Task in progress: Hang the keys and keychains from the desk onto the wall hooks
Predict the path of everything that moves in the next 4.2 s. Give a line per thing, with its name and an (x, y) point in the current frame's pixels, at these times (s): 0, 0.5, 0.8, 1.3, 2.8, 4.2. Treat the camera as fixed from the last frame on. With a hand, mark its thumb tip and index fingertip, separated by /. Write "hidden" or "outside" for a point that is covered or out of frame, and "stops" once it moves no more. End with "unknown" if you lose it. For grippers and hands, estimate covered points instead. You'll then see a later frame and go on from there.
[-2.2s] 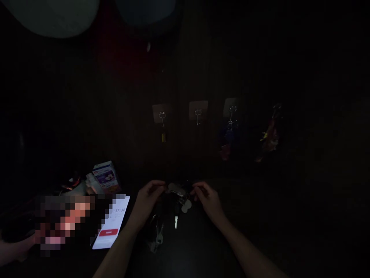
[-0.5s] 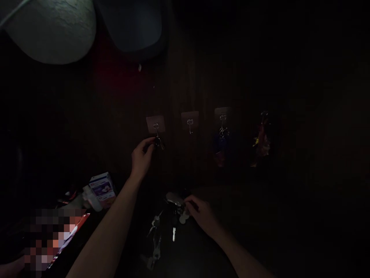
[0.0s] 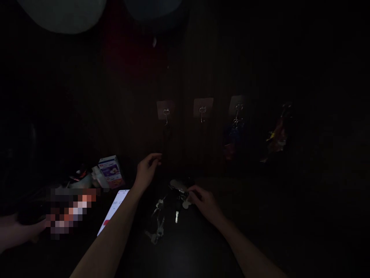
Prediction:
large keychain with gray fob and tags: (180, 193) (178, 193) (179, 192) (181, 192) (188, 195) hidden
left hand: (159, 160)/(162, 155) (158, 189)/(165, 186) (164, 193)/(171, 189) (172, 201)/(177, 195) (167, 182)/(172, 179) (179, 193)/(179, 183)
right hand: (190, 193)/(186, 194) (183, 205)/(176, 196) (185, 199)/(181, 195) (188, 196)/(184, 194) (196, 188)/(195, 192) (187, 198)/(182, 194)

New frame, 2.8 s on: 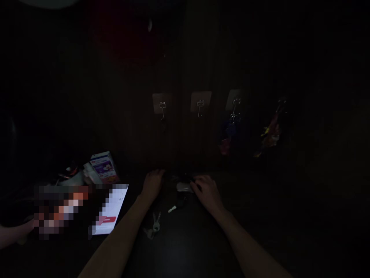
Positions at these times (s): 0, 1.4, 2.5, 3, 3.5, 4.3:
left hand: (163, 178)/(168, 175) (175, 188)/(175, 178) (175, 188)/(172, 179) (174, 187)/(172, 178) (172, 186)/(172, 177) (176, 190)/(178, 184)
right hand: (192, 182)/(192, 187) (183, 193)/(178, 189) (179, 191)/(180, 197) (185, 184)/(180, 191) (187, 181)/(182, 188) (183, 187)/(182, 189)

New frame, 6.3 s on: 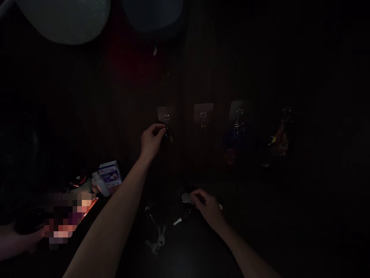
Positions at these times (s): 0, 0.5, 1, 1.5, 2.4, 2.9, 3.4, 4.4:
black-headed key: (169, 134) (167, 141) stops
black-headed key: hidden hidden hidden (158, 212) (158, 212) (158, 212) (158, 212) (179, 211)
left hand: (165, 129)/(166, 127) (162, 143)/(164, 136) (165, 190)/(169, 187) (151, 197)/(155, 194) (150, 195)/(155, 197) (161, 205)/(165, 202) (164, 215)/(166, 212) (178, 208)/(180, 208)
right hand: (192, 194)/(191, 198) (191, 196)/(190, 199) (190, 199)/(189, 201) (191, 200)/(189, 202) (191, 200)/(189, 201) (190, 200)/(189, 203) (191, 200)/(188, 202) (185, 209)/(183, 211)

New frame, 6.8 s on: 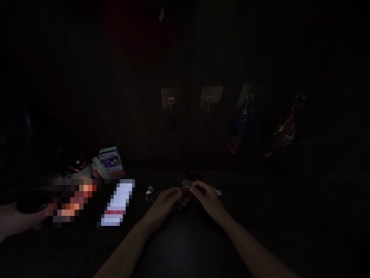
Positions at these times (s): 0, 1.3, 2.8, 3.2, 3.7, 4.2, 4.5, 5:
black-headed key: (186, 194) (186, 199) (182, 194) (183, 195) (171, 190) (162, 163) (165, 127) (172, 117)
left hand: (183, 191)/(188, 194) (186, 204)/(189, 199) (178, 188)/(181, 192) (181, 194)/(183, 193) (170, 183)/(170, 182) (161, 157)/(161, 156) (162, 123)/(162, 123) (168, 110)/(169, 111)
right hand: (190, 187)/(191, 193) (189, 190)/(191, 197) (186, 192)/(189, 197) (184, 195)/(184, 200) (201, 174)/(200, 180) stops

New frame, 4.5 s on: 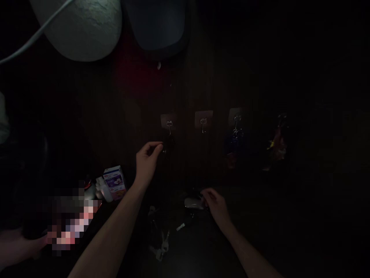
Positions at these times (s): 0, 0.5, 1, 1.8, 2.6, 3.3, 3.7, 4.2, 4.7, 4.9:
black-headed key: (165, 148) (170, 138) (167, 141) (170, 145) stops
left hand: (162, 145)/(162, 144) (167, 133)/(168, 133) (171, 140)/(168, 137) (168, 170)/(164, 158) (147, 205)/(151, 196) (145, 208)/(151, 204) (152, 212)/(158, 208) (150, 210)/(157, 205) (149, 210)/(156, 208) (153, 210)/(157, 210)
right hand: (202, 190)/(202, 196) (201, 191)/(201, 197) (201, 191)/(201, 198) (202, 193)/(202, 199) (203, 192)/(204, 197) (202, 193)/(202, 198) (199, 195)/(200, 201) (198, 206)/(192, 205) (195, 212)/(194, 217) (194, 211)/(193, 216)

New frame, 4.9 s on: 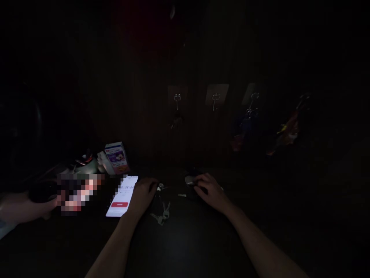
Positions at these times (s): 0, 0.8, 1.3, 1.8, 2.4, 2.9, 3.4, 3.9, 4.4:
bunch of silver keys: (162, 215) (164, 208) (171, 199) (174, 197) (179, 194) (178, 192) (166, 163) (175, 118) (178, 117)
left hand: (156, 184)/(160, 184) (171, 223)/(164, 217) (176, 197)/(175, 200) (185, 193)/(186, 196) (176, 182)/(177, 187) (178, 184)/(180, 183) (171, 154)/(169, 161) (182, 104)/(180, 109) (182, 105)/(182, 108)
right hand: (195, 187)/(194, 191) (196, 184)/(195, 190) (195, 186)/(193, 191) (187, 192)/(185, 198) (186, 189)/(186, 196) (198, 176)/(199, 187) (226, 183)/(226, 187) stops

